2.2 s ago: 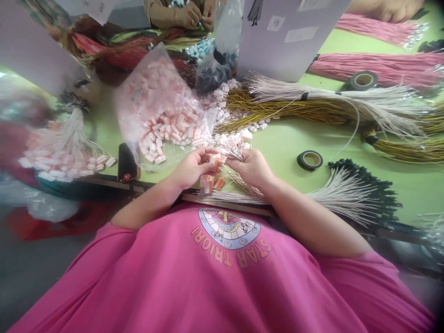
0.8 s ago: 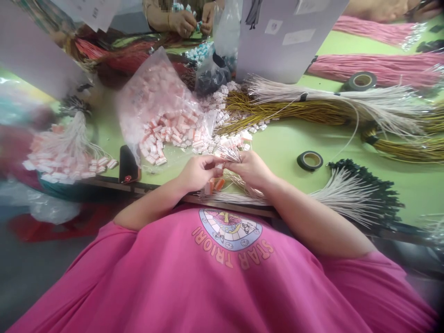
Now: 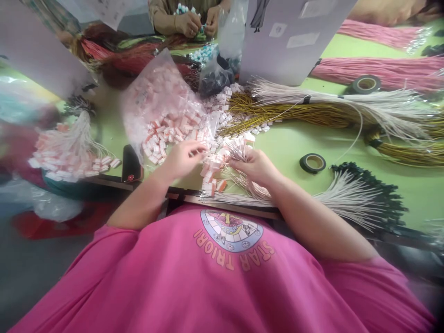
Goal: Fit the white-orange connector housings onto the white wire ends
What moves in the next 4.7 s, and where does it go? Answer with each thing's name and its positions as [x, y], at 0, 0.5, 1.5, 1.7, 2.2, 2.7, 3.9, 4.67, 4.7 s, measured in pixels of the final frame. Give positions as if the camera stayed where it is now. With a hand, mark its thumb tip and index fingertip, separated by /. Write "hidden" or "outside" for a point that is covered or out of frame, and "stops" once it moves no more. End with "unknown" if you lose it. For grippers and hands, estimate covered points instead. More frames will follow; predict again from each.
left hand: [205, 152]/[206, 149] [184, 144]/[186, 138] [225, 169]/[225, 162] [224, 169]/[225, 162] [227, 171]/[227, 164] [190, 142]/[192, 136] [228, 168]/[228, 166] [186, 132]/[191, 127] [186, 132]/[191, 127]
right hand: [228, 162]/[229, 165] [233, 164]/[236, 167] [235, 167]/[243, 171] [234, 168]/[240, 172] [229, 165]/[226, 169] [230, 163]/[230, 163] [232, 167]/[234, 172] [230, 163]/[232, 167] [231, 163]/[232, 167]

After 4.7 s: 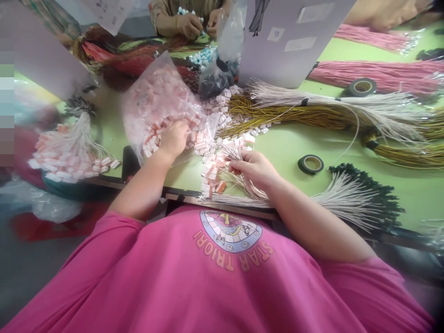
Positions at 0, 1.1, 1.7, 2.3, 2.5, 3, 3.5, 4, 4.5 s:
white-orange connector housing: hidden [187, 147] [220, 164] [223, 167] [223, 166] hidden hidden hidden hidden
white-orange connector housing: hidden hidden hidden hidden hidden hidden [196, 157] [217, 159] [220, 162]
left hand: [186, 134]/[191, 129] [189, 148]/[189, 147] [222, 165]/[223, 159] [226, 172]/[226, 166] [223, 172]/[225, 166] [176, 154]/[170, 155] [197, 161]/[200, 154] [220, 164]/[222, 155] [223, 166]/[225, 158]

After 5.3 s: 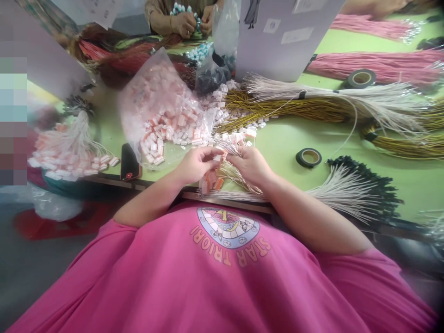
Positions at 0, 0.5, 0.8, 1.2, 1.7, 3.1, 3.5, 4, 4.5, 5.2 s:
left hand: [219, 162]/[224, 154] [221, 163]/[225, 154] [221, 162]/[226, 154] [222, 163]/[226, 156] [212, 162]/[216, 156] [221, 159]/[222, 151] [223, 162]/[225, 157] [225, 163]/[225, 159] [223, 162]/[223, 158] [226, 165]/[223, 166]
right hand: [227, 157]/[223, 162] [226, 157]/[222, 160] [228, 157]/[227, 162] [227, 159]/[224, 163] [223, 159]/[223, 163] [230, 163]/[231, 163] [233, 163]/[234, 167] [234, 163]/[239, 167] [230, 162]/[239, 167] [231, 164]/[230, 168]

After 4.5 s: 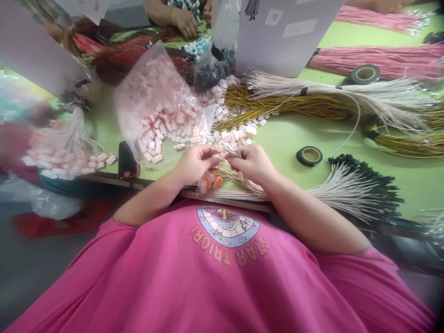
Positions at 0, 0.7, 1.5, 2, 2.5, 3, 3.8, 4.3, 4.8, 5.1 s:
white-orange connector housing: hidden hidden [191, 143] [212, 157] [217, 158] [219, 159] hidden hidden hidden hidden
white-orange connector housing: hidden hidden hidden hidden hidden hidden hidden hidden [182, 144] [208, 151]
left hand: [222, 161]/[222, 157] [225, 163]/[222, 165] [194, 151]/[197, 143] [212, 157]/[215, 151] [222, 162]/[225, 153] [222, 166]/[225, 157] [199, 154]/[201, 145] [167, 138]/[162, 128] [183, 145]/[187, 140] [211, 152]/[215, 153]
right hand: [229, 161]/[238, 166] [230, 163]/[229, 167] [225, 158]/[224, 156] [227, 158]/[231, 160] [229, 158]/[229, 162] [227, 159]/[230, 165] [230, 152]/[230, 153] [230, 157]/[228, 156] [228, 154]/[233, 160] [229, 154]/[240, 163]

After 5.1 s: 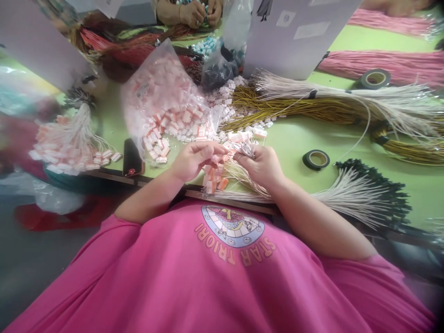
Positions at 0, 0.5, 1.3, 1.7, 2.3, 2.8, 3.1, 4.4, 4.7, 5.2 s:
white-orange connector housing: [216, 152] [221, 154] [224, 155] hidden hidden hidden hidden hidden hidden hidden
white-orange connector housing: hidden hidden hidden hidden [220, 156] [205, 157] [218, 161] [223, 159] [227, 161] hidden
left hand: [219, 152]/[223, 154] [227, 161]/[226, 147] [218, 157]/[220, 149] [171, 148]/[172, 147] [225, 161]/[225, 152] [211, 160]/[209, 150] [222, 163]/[222, 153] [225, 164]/[226, 156] [229, 167]/[232, 159] [214, 158]/[216, 150]
right hand: [237, 155]/[248, 164] [237, 154]/[248, 163] [233, 156]/[237, 162] [237, 157]/[234, 159] [238, 158]/[240, 162] [235, 160]/[239, 165] [234, 160]/[243, 167] [233, 159]/[235, 164] [229, 161]/[229, 165] [234, 154]/[236, 158]

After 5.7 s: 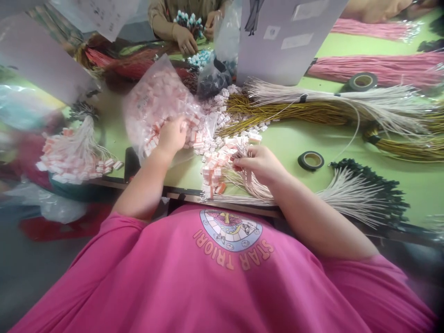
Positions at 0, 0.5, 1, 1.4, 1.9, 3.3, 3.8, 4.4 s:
left hand: [192, 131]/[192, 125] [223, 167]/[224, 159] [223, 168]/[224, 160] [225, 171]/[229, 165] [182, 138]/[180, 132] [224, 169]/[223, 162] stops

